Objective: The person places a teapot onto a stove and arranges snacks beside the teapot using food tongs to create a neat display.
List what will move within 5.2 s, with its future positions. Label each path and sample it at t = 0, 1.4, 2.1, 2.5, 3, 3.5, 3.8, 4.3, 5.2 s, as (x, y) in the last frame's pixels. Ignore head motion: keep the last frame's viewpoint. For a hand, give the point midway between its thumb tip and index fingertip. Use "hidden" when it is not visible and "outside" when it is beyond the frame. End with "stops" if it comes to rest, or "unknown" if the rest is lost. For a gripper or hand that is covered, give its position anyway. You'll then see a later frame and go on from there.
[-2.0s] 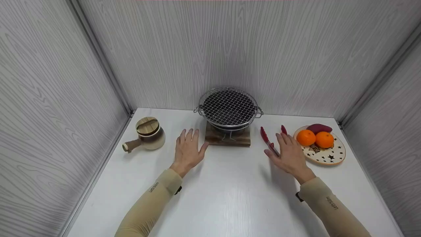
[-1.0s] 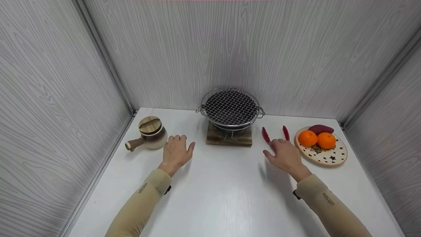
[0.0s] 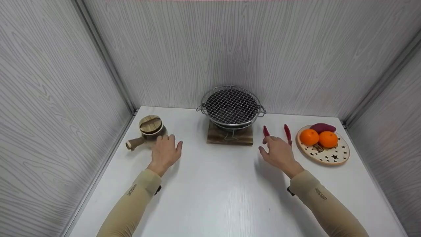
left hand: (175, 138) (155, 138) (144, 139) (139, 138) stops
right hand: (259, 142) (250, 141) (247, 141) (245, 141) (243, 141) (237, 139) (236, 138) stops

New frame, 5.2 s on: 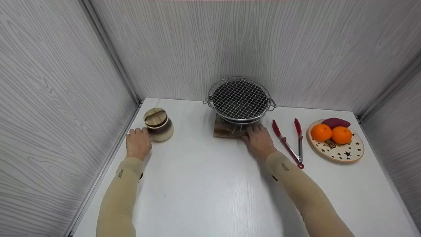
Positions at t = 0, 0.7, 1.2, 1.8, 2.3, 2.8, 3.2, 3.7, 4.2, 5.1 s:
ceramic teapot with wooden lid: (159, 125) (157, 125) (157, 123) (159, 118) (161, 112) (162, 108) (167, 102) (173, 94) (184, 87) (205, 75)
left hand: (143, 131) (142, 132) (142, 129) (143, 125) (144, 119) (146, 114) (149, 108) (155, 100) (165, 93) (185, 80)

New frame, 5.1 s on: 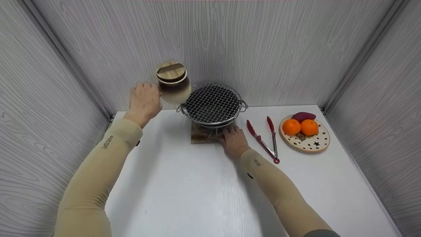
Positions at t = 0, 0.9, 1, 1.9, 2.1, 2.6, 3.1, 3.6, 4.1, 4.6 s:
ceramic teapot with wooden lid: (174, 84) (192, 84) (193, 84) (200, 85) stops
left hand: (155, 90) (174, 88) (176, 88) (182, 91) (183, 91) (183, 91) (183, 88) (183, 87) (185, 88) (177, 91)
right hand: (220, 132) (220, 132) (220, 132) (220, 132) (220, 132) (220, 132) (220, 132) (220, 133) (224, 131) (237, 127)

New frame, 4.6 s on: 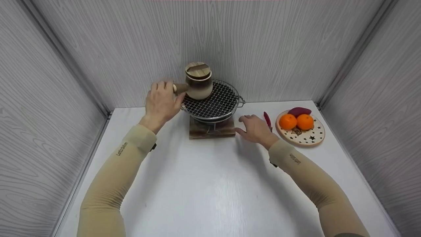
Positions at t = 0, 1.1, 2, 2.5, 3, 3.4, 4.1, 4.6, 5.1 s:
left hand: (175, 86) (159, 108) (178, 123) (190, 131) (200, 132) stops
right hand: (234, 122) (259, 129) (262, 135) (261, 138) (259, 134) (260, 136) (262, 134) (262, 131) (266, 129)

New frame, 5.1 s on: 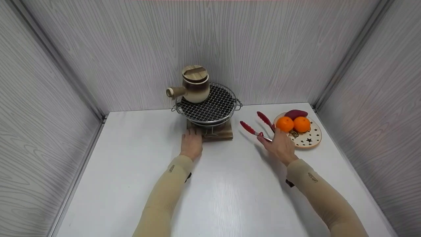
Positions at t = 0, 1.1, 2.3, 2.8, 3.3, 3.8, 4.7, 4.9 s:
red and steel food tongs: (266, 132) (286, 130) (291, 135) (291, 137) (291, 138) (291, 138) (289, 131) (288, 128)
orange mandarin: (285, 124) (285, 124) (285, 124) (285, 124) (282, 126) (281, 126) (279, 118) (277, 115)
right hand: (263, 132) (283, 131) (290, 136) (289, 140) (288, 140) (288, 140) (288, 134) (287, 132)

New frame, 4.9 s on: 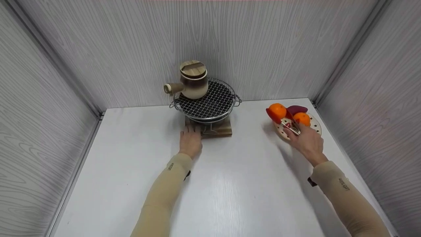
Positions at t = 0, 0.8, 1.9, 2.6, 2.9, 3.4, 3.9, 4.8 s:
red and steel food tongs: (287, 124) (281, 117) (272, 104) (262, 99) (258, 97) (250, 93) (243, 90) (237, 91)
orange mandarin: (277, 111) (267, 104) (257, 92) (246, 89) (241, 88) (235, 85) (229, 83) (224, 84)
right hand: (287, 129) (280, 119) (271, 107) (260, 102) (255, 98) (248, 96) (242, 93) (237, 94)

